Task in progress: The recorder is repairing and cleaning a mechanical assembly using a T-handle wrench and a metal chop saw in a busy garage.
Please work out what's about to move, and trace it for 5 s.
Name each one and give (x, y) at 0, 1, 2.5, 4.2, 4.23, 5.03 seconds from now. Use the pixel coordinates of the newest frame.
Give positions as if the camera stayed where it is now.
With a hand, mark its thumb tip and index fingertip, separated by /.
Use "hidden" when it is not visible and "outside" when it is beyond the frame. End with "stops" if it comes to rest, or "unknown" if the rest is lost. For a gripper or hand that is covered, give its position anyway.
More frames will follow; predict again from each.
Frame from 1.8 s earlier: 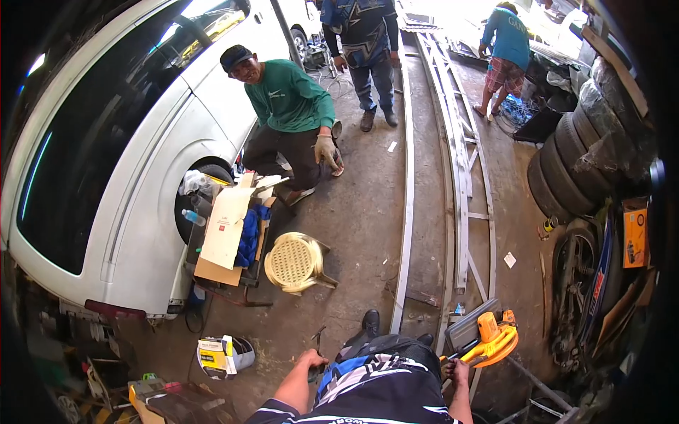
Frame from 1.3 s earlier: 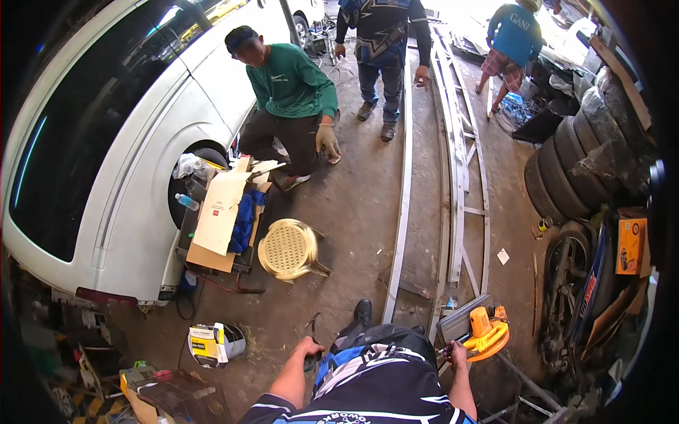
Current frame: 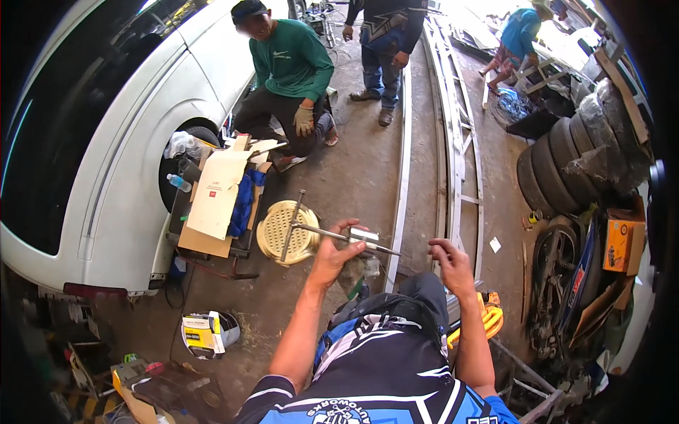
T-handle wrench with large metal socket: (342, 237) (423, 129) (377, 62) (348, 45) (349, 47) (352, 76)
dirty grey-green rag: (356, 269) (370, 162) hidden (340, 51) (342, 54) (423, 100)
left hand: (363, 244)/(358, 222) (364, 147)/(363, 142) (374, 153)/(373, 155) (338, 50)/(341, 57) (341, 53)/(344, 59) (420, 110)/(424, 116)
right hand: (436, 248)/(433, 244) (425, 139)/(420, 140) (384, 59)/(384, 64) (355, 38)/(342, 44) (357, 39)/(344, 47) (354, 69)/(350, 76)

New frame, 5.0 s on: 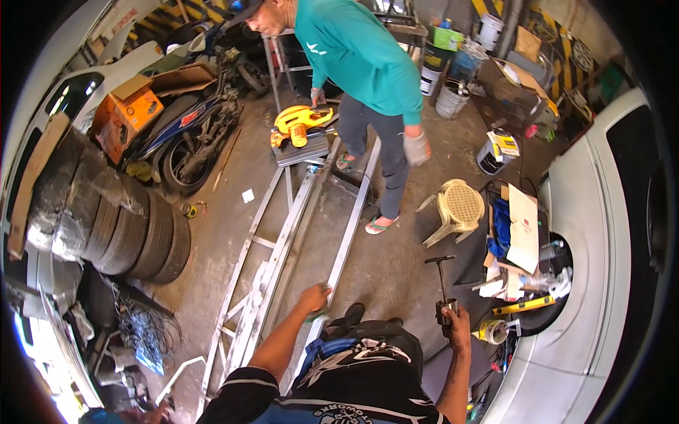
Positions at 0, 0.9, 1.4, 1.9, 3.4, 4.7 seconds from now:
T-handle wrench with large metal socket: (443, 297) (425, 251) (445, 242) (458, 250) (429, 262) (317, 371)
dirty grey-green rag: (318, 312) (345, 382) (395, 384) (453, 387) (470, 363) (443, 385)
left hand: (333, 289)/(322, 291) (331, 369)/(333, 375) (376, 380)/(381, 384) (438, 385)/(443, 386) (471, 362)/(471, 363) (438, 392)/(439, 390)
right hand: (442, 307)/(442, 304) (426, 255)/(432, 257) (447, 243)/(453, 246) (458, 249)/(464, 252) (432, 261)/(436, 256) (318, 372)/(318, 361)

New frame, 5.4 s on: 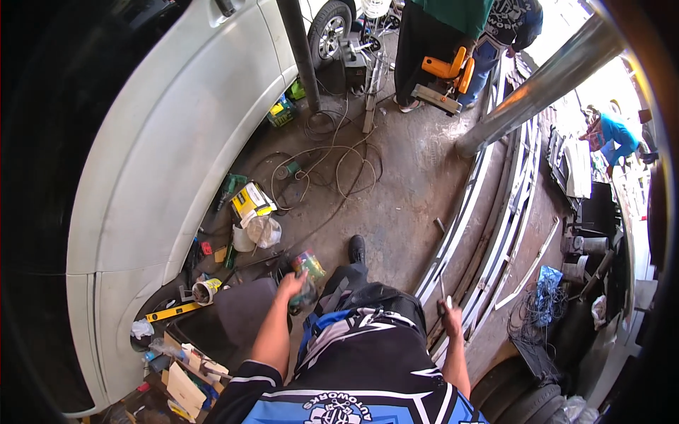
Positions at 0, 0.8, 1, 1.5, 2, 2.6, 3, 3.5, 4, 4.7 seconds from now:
T-handle wrench with large metal socket: (443, 297) (472, 180) (472, 178) (476, 181) (471, 173) (462, 166) (465, 155) (447, 154) stops
dirty grey-green rag: (303, 294) (324, 294) (323, 291) (319, 286) (418, 205) (462, 207) (454, 190) (430, 178) (426, 177) (452, 197)
left hand: (308, 271)/(300, 277) (327, 292)/(325, 286) (327, 300)/(326, 294) (324, 266)/(317, 262) (427, 174)/(424, 172) (477, 184)/(468, 176) (467, 155)/(462, 157) (429, 133)/(422, 133) (422, 133)/(415, 133) (466, 166)/(449, 143)
right hand: (440, 308)/(441, 302) (483, 193)/(468, 197) (484, 190)/(466, 193) (490, 195)/(470, 194) (482, 188)/(464, 190) (494, 164)/(466, 168) (508, 163)/(485, 145) (516, 165)/(469, 166) (509, 171)/(464, 178) (470, 182)/(459, 188)

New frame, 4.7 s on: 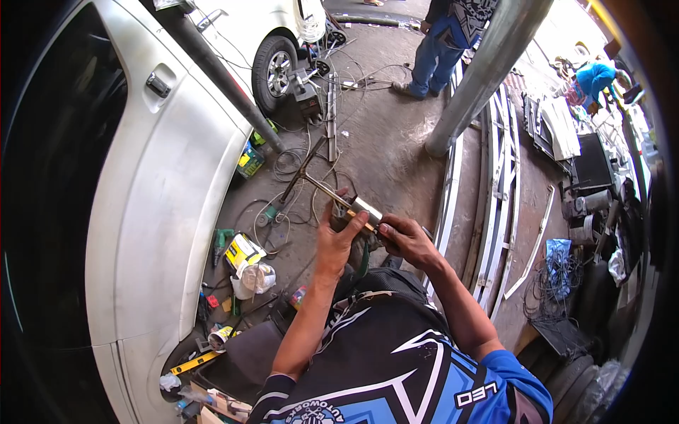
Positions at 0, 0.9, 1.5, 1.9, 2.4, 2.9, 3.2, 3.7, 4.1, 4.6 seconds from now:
T-handle wrench with large metal socket: (348, 207) (354, 204) (363, 198) (373, 190) (390, 179) (392, 123) (389, 80) (373, 53) (356, 22) (353, 5)
dirty grey-green rag: (359, 250) (365, 250) (375, 245) (389, 236) (406, 220) (402, 155) (392, 95) (376, 61) (358, 28) (357, 12)
left hand: (365, 216)/(350, 192) (366, 211)/(362, 197) (367, 203)/(372, 193) (378, 196)/(384, 188) (394, 178)/(399, 177) (393, 118)/(399, 122) (389, 71)/(394, 77) (368, 43)/(373, 49) (346, 15)/(351, 19) (351, 2)/(352, 7)
right hand: (381, 225)/(375, 233) (389, 226)/(386, 236) (398, 222)/(394, 230) (409, 213)/(405, 222) (423, 198)/(424, 209) (421, 142)/(421, 151) (410, 99)/(409, 105) (394, 62)/(395, 69) (380, 27)/(379, 33) (359, 4)/(359, 10)

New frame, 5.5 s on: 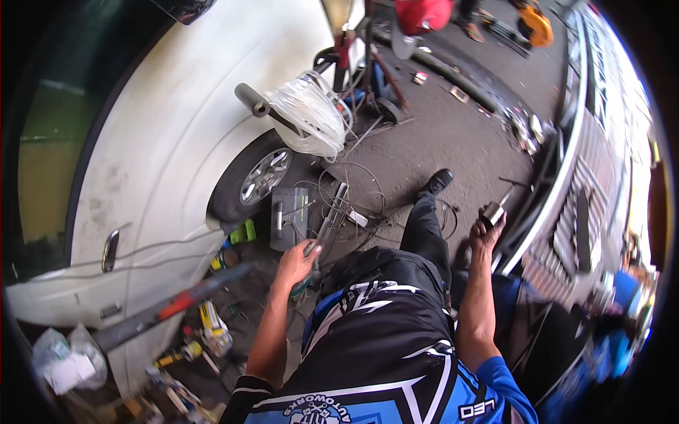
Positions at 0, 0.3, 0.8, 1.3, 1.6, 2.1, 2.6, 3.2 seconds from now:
T-handle wrench with large metal socket: (498, 208) (499, 156) (478, 130) (461, 153) (489, 151) (532, 144) (552, 98) (542, 33)
dirty grey-green rag: (304, 282) (337, 297) (378, 315) (364, 325) (374, 273) (390, 148) (453, 87) (537, 36)
left hand: (320, 246)/(315, 242) (337, 269)/(327, 272) (357, 299)/(349, 303) (351, 303)/(337, 299) (334, 241)/(323, 237) (404, 128)/(386, 130) (454, 71)/(452, 73) (531, 14)/(526, 17)
right hand: (506, 211)/(490, 203) (507, 155)/(492, 157) (480, 123)/(473, 132) (463, 141)/(459, 148) (497, 156)/(486, 165) (538, 149)/(526, 152) (558, 99)/(549, 103) (546, 38)/(541, 42)

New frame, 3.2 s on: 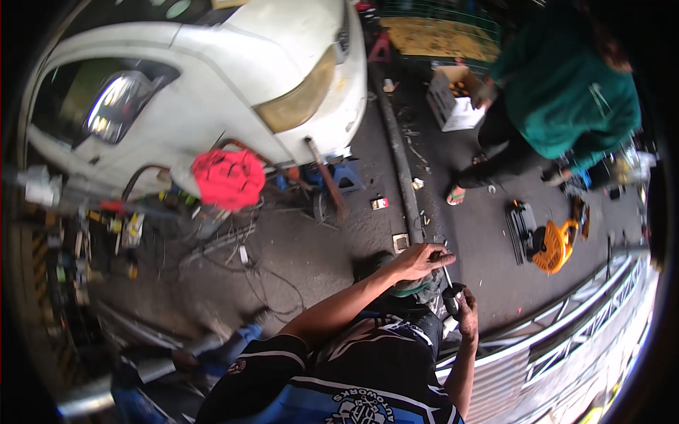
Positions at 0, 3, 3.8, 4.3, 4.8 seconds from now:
T-handle wrench with large metal socket: (450, 286) (513, 283) (552, 216) (565, 185) (602, 163)
dirty grey-green rag: (416, 286) hidden (490, 127) (520, 80) (597, 115)
left hand: (449, 261)/(445, 257) (371, 277)/(368, 272) (501, 126)/(490, 124) (532, 83)/(522, 80) (603, 122)/(601, 125)
right hand: (459, 293)/(456, 288) (515, 283)/(510, 284) (555, 216)/(551, 214) (569, 191)/(563, 183) (604, 164)/(600, 167)

